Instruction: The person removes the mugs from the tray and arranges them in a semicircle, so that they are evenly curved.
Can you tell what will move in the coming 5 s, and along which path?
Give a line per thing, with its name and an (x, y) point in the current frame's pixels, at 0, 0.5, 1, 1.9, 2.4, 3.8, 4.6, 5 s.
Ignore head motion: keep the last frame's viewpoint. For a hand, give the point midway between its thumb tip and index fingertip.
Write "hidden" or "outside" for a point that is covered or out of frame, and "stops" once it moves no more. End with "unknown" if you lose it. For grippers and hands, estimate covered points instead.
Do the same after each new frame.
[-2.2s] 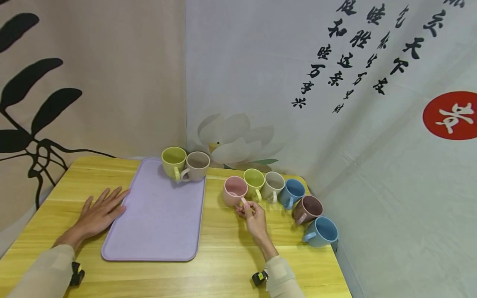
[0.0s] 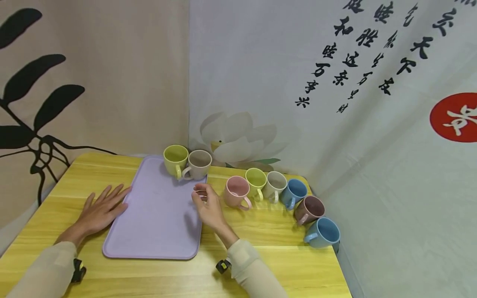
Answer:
beige mug: (199, 164) (199, 164) (199, 164) (199, 164) (198, 164) (203, 181) (223, 205) (226, 212)
right hand: (190, 189) (178, 185) (174, 182) (174, 178) (176, 178) (209, 197) (233, 215) (238, 220)

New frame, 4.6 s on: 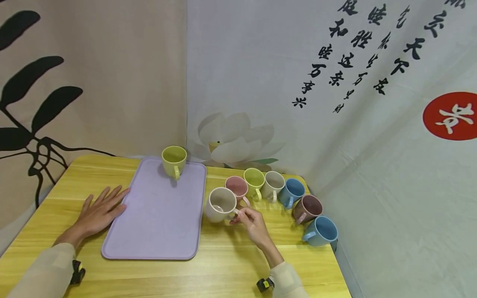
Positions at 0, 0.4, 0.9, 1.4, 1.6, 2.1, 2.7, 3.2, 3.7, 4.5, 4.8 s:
beige mug: (221, 204) (225, 211) (228, 213) stops
right hand: (232, 215) (236, 219) (239, 221) (241, 220) (241, 219) (245, 211) (225, 200) (188, 194) (178, 182) (178, 173) (172, 174)

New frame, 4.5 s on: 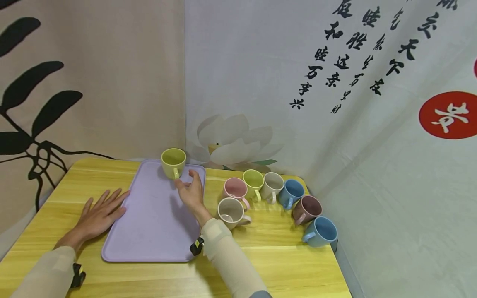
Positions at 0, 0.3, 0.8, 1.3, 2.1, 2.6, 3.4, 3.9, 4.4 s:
yellow-green mug: (174, 162) (174, 162) (173, 165) (175, 173) (172, 189) (176, 213) (212, 242) (228, 249) (232, 246)
right hand: (178, 174) (171, 176) (169, 179) (173, 187) (179, 205) (193, 224) (229, 245) (244, 253) (246, 249)

